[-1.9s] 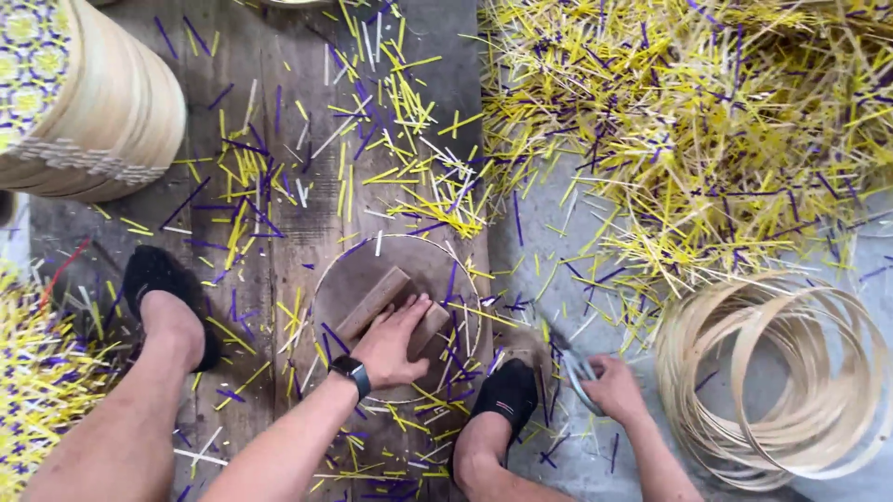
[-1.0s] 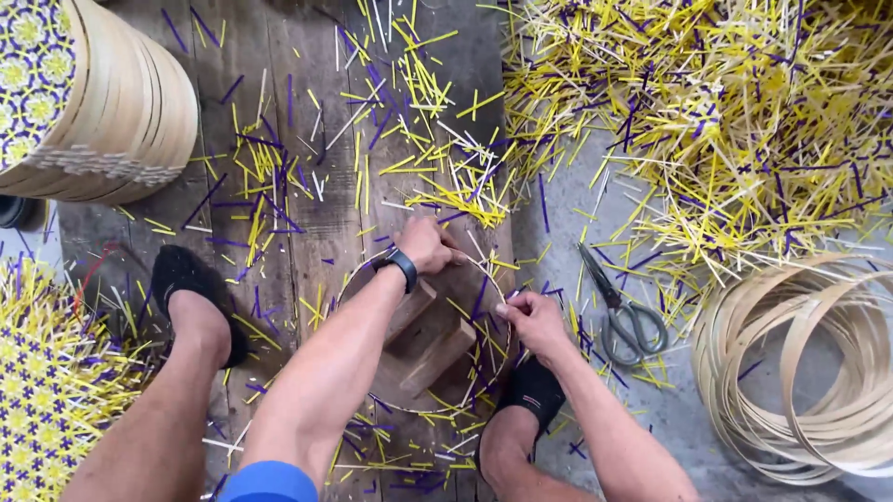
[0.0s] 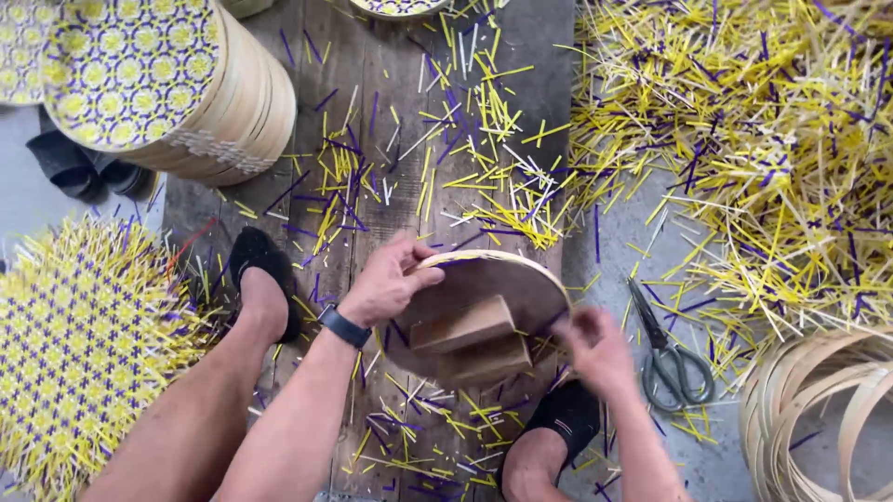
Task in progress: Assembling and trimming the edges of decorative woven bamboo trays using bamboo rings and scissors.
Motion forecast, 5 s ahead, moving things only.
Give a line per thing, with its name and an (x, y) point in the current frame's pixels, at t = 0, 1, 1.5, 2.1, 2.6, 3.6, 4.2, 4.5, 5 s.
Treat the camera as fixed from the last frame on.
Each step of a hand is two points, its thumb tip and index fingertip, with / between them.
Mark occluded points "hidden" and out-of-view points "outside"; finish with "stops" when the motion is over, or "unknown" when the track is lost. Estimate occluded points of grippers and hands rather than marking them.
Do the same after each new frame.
round wooden mold: (472, 323) (513, 327) (497, 332) (505, 339) (509, 313) (517, 316) (546, 237) (528, 258) hidden
round woven bamboo tray: (474, 310) (513, 294) (496, 305) (512, 314) (514, 288) (519, 290) (531, 243) (527, 249) (468, 321)
left hand: (440, 276)/(437, 261) (435, 323)/(441, 291) (487, 320)/(487, 285) (459, 322)/(467, 295) (486, 297)/(488, 265) (506, 304)/(502, 276) (515, 259)/(488, 166) (495, 198)/(480, 173) (442, 245)/(430, 241)
right hand: (555, 332)/(574, 314) (550, 334)/(574, 280) (511, 322)/(523, 287) (527, 339)/(546, 286) (530, 294)/(549, 270) (533, 296)/(552, 268) (579, 312)/(607, 286) (607, 275)/(616, 256) (547, 274)/(540, 276)

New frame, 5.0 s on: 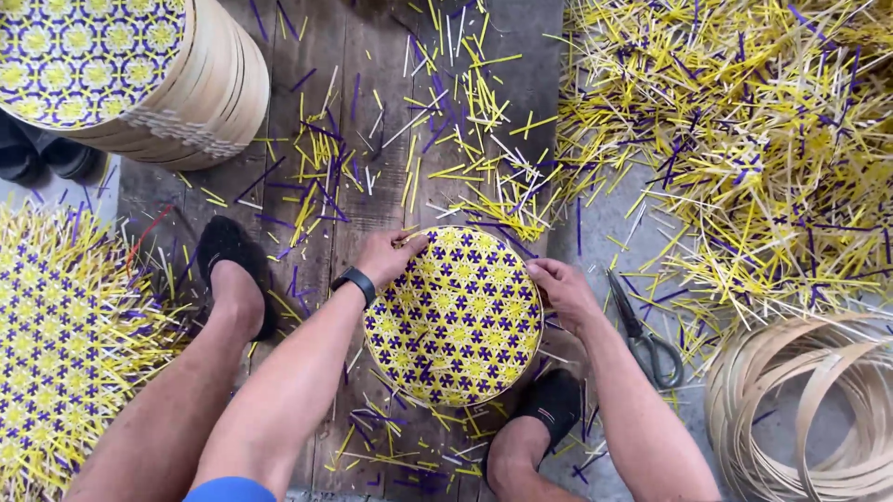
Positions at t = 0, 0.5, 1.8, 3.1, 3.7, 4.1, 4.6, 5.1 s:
round wooden mold: hidden hidden hidden (391, 362) (409, 334) (433, 336) (442, 323) (440, 338)
round woven bamboo tray: (452, 317) (458, 325) (472, 335) (368, 360) (390, 309) (416, 306) (427, 293) (420, 299)
left hand: (424, 241)/(412, 236) (500, 273)/(497, 224) (493, 291)/(491, 253) (383, 359)/(343, 298) (380, 354)/(364, 310) (404, 329)/(395, 292) (408, 311)/(404, 282) (410, 301)/(408, 274)
right hand: (531, 268)/(524, 269) (539, 279)/(528, 287) (500, 305)/(523, 285) (412, 325)/(407, 330) (407, 357)/(406, 336) (434, 348)/(429, 327) (435, 350)/(437, 335) (438, 359)/(441, 334)

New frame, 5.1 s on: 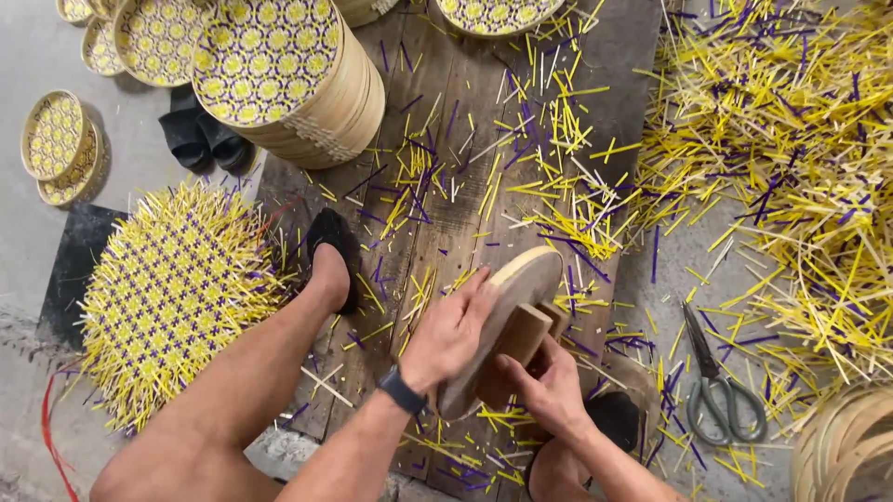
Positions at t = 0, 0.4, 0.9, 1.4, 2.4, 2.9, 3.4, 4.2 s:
round wooden mold: (508, 335) (518, 344) (612, 335) (578, 302) (496, 223) stops
round woven bamboo tray: (495, 293) (463, 323) (387, 280) (465, 309) (518, 330) (519, 329) (532, 320) (533, 266)
left hand: (487, 290)/(487, 271) (426, 269)/(439, 277) (299, 228)/(322, 241) (372, 223)/(398, 242) (502, 254)/(504, 247) (505, 253)/(506, 245) (495, 248)/(498, 233) (456, 284)/(440, 266)
right hand: (502, 358)/(508, 338) (525, 380)/(534, 361) (598, 344)/(579, 329) (610, 331)/(582, 321) (528, 250)/(529, 225) (544, 232)/(542, 230) (590, 247)/(601, 228) (727, 317)/(729, 313)

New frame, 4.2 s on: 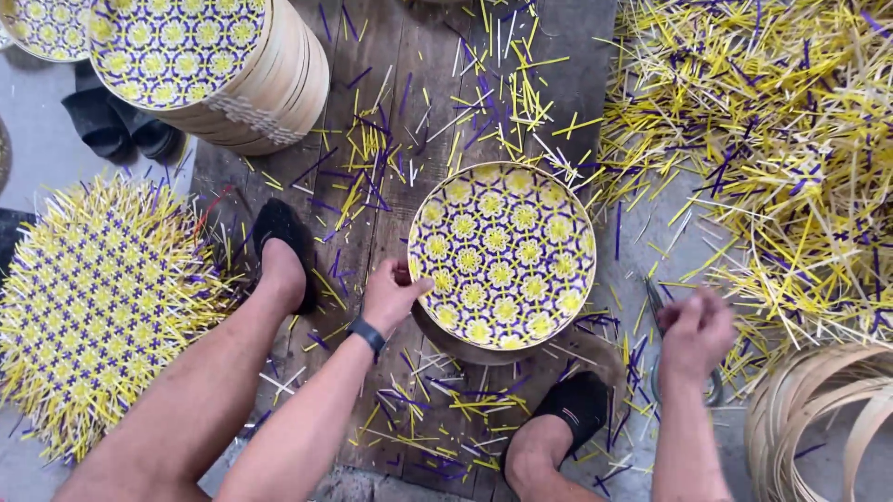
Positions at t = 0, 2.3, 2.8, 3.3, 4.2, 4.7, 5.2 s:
round woven bamboo tray: (502, 255) (182, 20) (183, 41) stops
woven mat with frayed edges: (105, 307) (105, 307) (105, 307) (105, 307) (105, 307) (105, 307) (133, 313)
left hand: (425, 277)/(407, 259) (244, 102)/(240, 91) (310, 194)/(309, 146) (340, 249)/(342, 219) (303, 281)/(301, 248) (235, 281)/(222, 244) (240, 341)/(228, 318)

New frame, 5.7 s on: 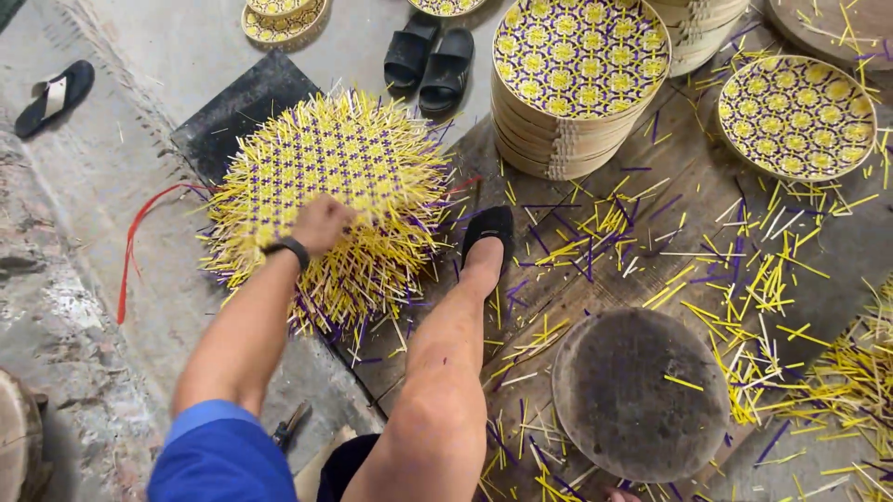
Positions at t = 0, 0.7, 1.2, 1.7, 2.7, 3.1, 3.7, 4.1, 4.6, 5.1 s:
woven mat with frayed edges: (321, 174) (671, 363) (608, 415) (605, 401) (653, 402) (653, 404) (669, 421) stops
bamboo ring: hidden hidden hidden hidden outside outside outside outside outside (791, 476)
left hand: (344, 209)/(341, 215) (598, 460)/(587, 462) (570, 423)/(585, 362) (563, 434)/(582, 370) (559, 469)/(640, 429) (563, 471)/(643, 430) outside/(873, 460) (736, 327)/(706, 360) (709, 339)/(675, 358) (666, 329)/(645, 361)
right hand: (619, 479)/(608, 472) outside/(691, 497) outside (657, 501)/(655, 487) outside outside outside outside outside outside

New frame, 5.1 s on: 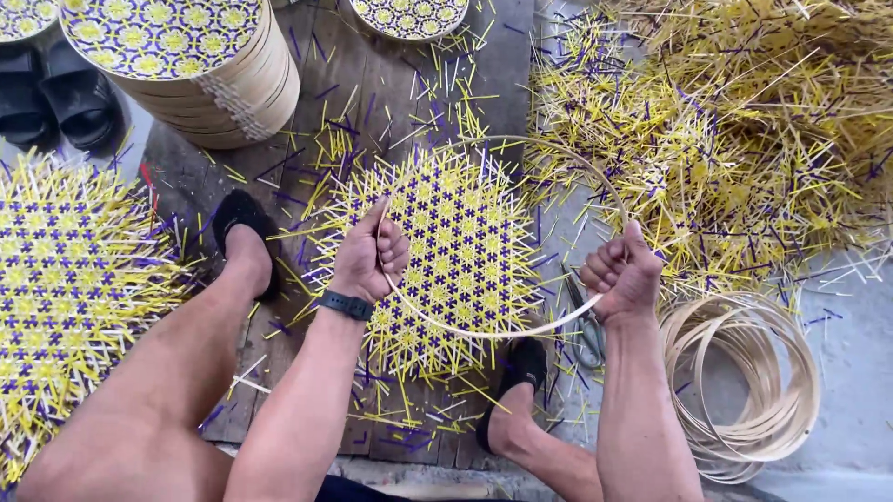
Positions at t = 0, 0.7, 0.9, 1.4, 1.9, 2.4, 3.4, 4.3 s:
bamboo ring: (505, 237) (469, 220) (488, 228) (463, 300) (428, 267) (421, 272) (424, 274) (415, 286)
left hand: (376, 199)/(379, 235) (351, 221)/(369, 253) (365, 232)/(379, 264) (362, 249)/(364, 278) (317, 250)/(334, 251) (343, 271)/(335, 262) (348, 276)/(341, 270) (361, 259)/(351, 237)
right hand: (636, 222)/(616, 255) (598, 243)/(561, 238) (587, 255)/(578, 261) (565, 238)/(543, 257) (514, 265)/(517, 258) (493, 275)/(501, 263) (494, 275)/(502, 268) (444, 315)/(462, 269)

